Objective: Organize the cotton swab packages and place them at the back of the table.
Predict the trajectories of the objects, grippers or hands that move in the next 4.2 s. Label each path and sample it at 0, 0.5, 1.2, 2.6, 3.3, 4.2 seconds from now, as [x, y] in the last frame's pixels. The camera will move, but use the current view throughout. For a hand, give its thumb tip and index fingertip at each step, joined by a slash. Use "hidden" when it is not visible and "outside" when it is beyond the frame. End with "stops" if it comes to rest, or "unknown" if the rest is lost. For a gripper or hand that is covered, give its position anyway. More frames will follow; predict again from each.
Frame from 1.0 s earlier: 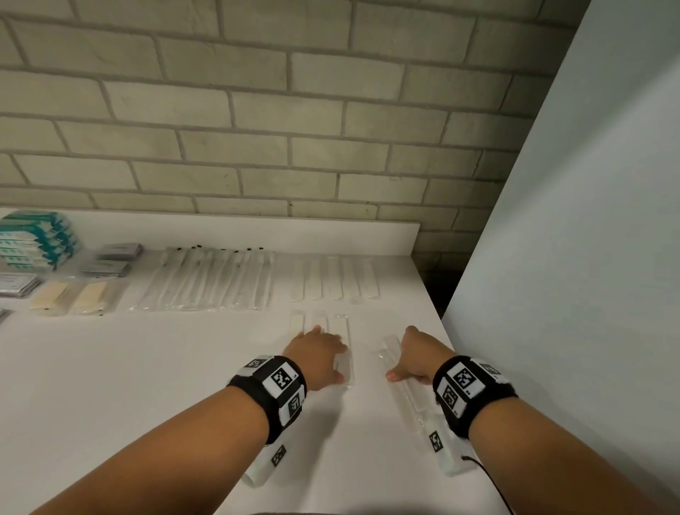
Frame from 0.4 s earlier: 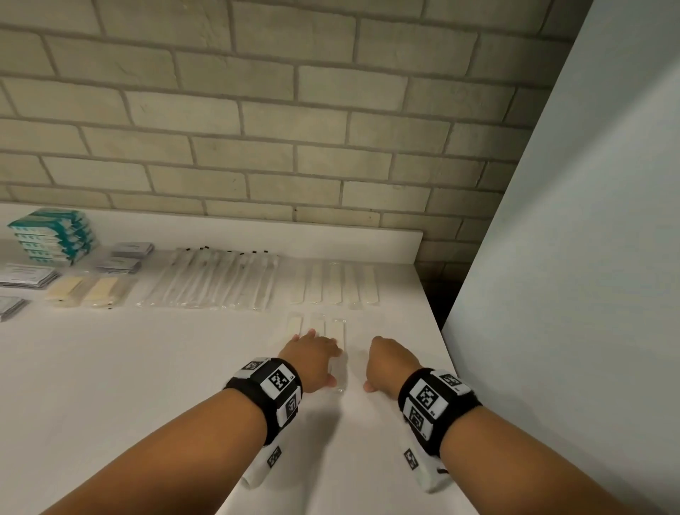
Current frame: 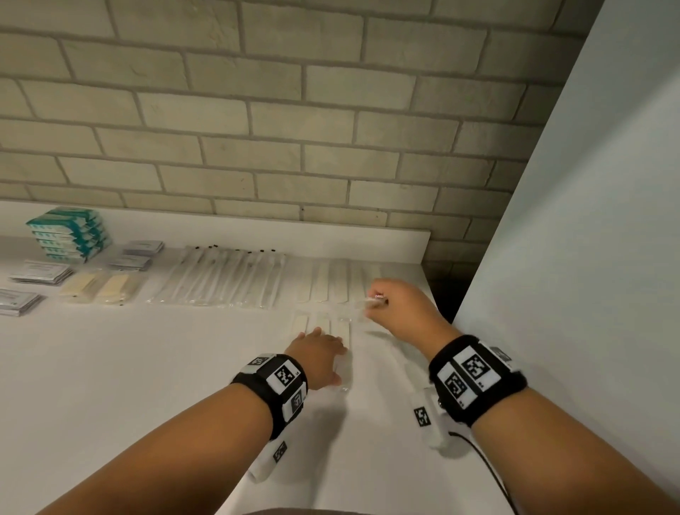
clear cotton swab package: [371, 303] [375, 353] [375, 353] [374, 342] [372, 336] [367, 329]
clear cotton swab package: [399, 366] [413, 379] [416, 331] [396, 345] [392, 331] [389, 338]
left hand: [341, 377]/[346, 344] [341, 379]/[345, 343] [341, 379]/[345, 342] [377, 374]/[374, 340] [347, 369]/[346, 332] [288, 362]/[298, 332]
right hand: [373, 308]/[375, 311] [404, 365]/[414, 345] [405, 325]/[390, 309] [400, 369]/[393, 336] [372, 368]/[364, 340] [325, 365]/[322, 345]

